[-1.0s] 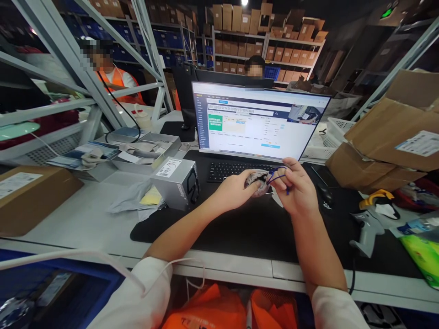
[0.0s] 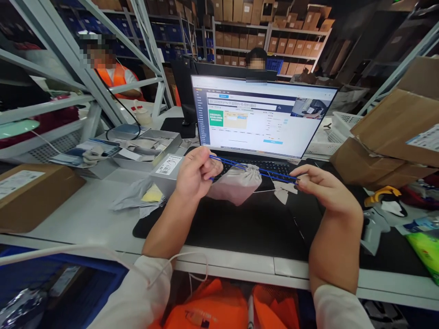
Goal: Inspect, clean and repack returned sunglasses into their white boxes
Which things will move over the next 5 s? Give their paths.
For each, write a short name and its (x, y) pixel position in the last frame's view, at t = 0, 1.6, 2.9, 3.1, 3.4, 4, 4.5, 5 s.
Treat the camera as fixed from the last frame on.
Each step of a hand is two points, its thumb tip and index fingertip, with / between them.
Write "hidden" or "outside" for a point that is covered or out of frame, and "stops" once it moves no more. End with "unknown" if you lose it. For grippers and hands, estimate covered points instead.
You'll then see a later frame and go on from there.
grey pouch with blue drawstring: (237, 185) (325, 167) (242, 227) (238, 223) (239, 226) (251, 226) (253, 224) hidden
black glasses case: hidden (250, 190) (242, 243) (241, 239) (240, 241) (248, 238) (253, 232) (252, 233)
left hand: (213, 144)/(204, 169) (243, 202)/(228, 205) (235, 236)/(233, 217) (228, 228)/(230, 218) (220, 238)/(223, 229) (239, 244)/(245, 227) (251, 247)/(255, 226) (244, 241)/(263, 223)
right hand: (298, 180)/(290, 176) (355, 155)/(352, 152) (261, 235)/(255, 226) (258, 230)/(251, 223) (267, 227)/(263, 223) (264, 228)/(266, 226) (263, 232)/(258, 230) (267, 236)/(262, 226)

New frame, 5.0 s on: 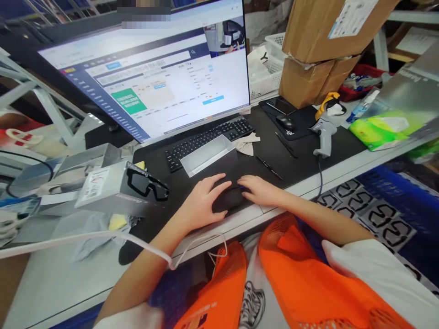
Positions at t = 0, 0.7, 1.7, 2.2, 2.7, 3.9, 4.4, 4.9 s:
black glasses case: (229, 196) (230, 197) (212, 198) (225, 188) (232, 207) (215, 188) (211, 187) (224, 159)
left hand: (224, 208)/(231, 184) (228, 209)/(232, 178) (216, 211)/(203, 179) (202, 203)/(202, 210) (224, 186)/(222, 197) (216, 205)/(210, 187) (208, 208)/(208, 192) (214, 187)/(210, 178)
right hand: (245, 191)/(238, 185) (241, 191)/(237, 192) (226, 208)/(207, 182) (237, 198)/(218, 173) (220, 201)/(215, 189) (201, 166)/(210, 176) (202, 168)/(216, 174) (222, 131)/(220, 147)

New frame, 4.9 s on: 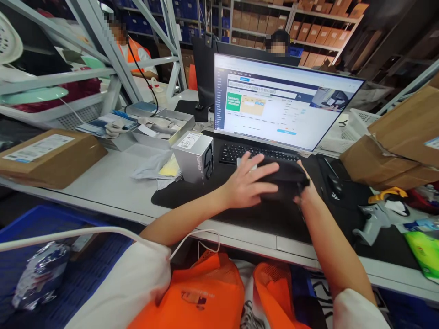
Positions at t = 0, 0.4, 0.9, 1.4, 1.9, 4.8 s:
black glasses case: (282, 181) (263, 156) (263, 164) (263, 175) (264, 181) hidden
white inner box tray: (264, 168) (264, 168) (264, 168) (268, 178) (267, 184) hidden
white box with sunglasses picture: (193, 156) (193, 156) (193, 156) (193, 156) (193, 156) (246, 177)
left hand: (263, 197)/(266, 188) (249, 163)/(239, 146) (245, 168)/(243, 156) (247, 171)/(250, 164) (247, 186)/(255, 172) (236, 177)/(217, 165)
right hand: (293, 161)/(279, 170) (285, 152)/(288, 153) (280, 156)/(280, 148) (279, 164)/(271, 162) (270, 175)/(269, 171) (269, 187)/(279, 177)

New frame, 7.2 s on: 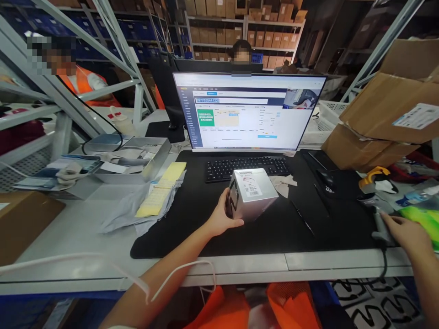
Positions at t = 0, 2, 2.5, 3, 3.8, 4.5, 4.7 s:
white box with sunglasses picture: (252, 195) (240, 207) stops
yellow sticker sheet: (162, 189) (160, 187) (169, 183) (170, 181) (231, 172) (221, 163) (222, 163)
black computer mouse: (326, 177) (333, 180) (334, 179) (336, 179) (328, 184) stops
left hand: (244, 223)/(226, 188) (189, 178)/(187, 167) (172, 188)/(159, 186) (171, 177)/(163, 176) (221, 188)/(224, 158) (213, 178)/(211, 150) (214, 179)/(212, 150)
right hand: (380, 213)/(388, 222) (329, 179)/(329, 174) unknown

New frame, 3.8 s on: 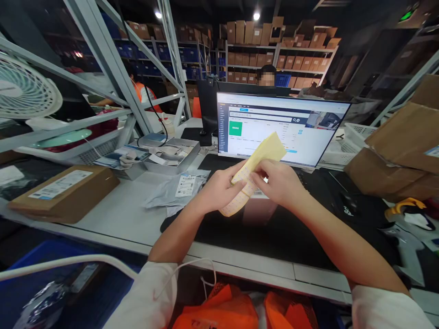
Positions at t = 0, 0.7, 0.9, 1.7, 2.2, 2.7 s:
yellow sticker sheet: (252, 174) (243, 164) (244, 165) (240, 167) (240, 164) (220, 149)
left hand: (246, 182)/(250, 160) (240, 174)/(241, 152) (240, 175)/(242, 152) (240, 176)/(241, 154) (240, 175)/(240, 154) (215, 158)/(214, 137)
right hand: (253, 173)/(259, 178) (244, 166)/(245, 169) (243, 168)/(244, 169) (247, 166)/(249, 171) (248, 165)/(250, 171) (270, 186)/(273, 193)

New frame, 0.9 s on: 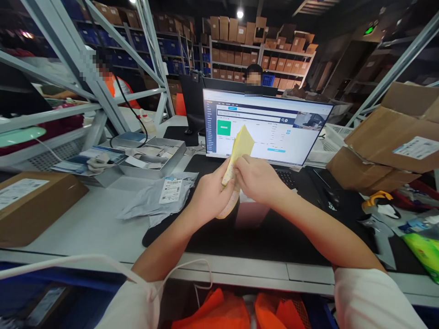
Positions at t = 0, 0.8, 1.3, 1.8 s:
yellow sticker sheet: (237, 167) (233, 170) (234, 166) (210, 150)
left hand: (234, 178)/(234, 154) (233, 180)/(233, 156) (233, 178)/(232, 156) (205, 161)/(203, 137)
right hand: (236, 171)/(237, 172) (240, 169)/(243, 174) (241, 167)/(243, 174) (264, 188)/(266, 195)

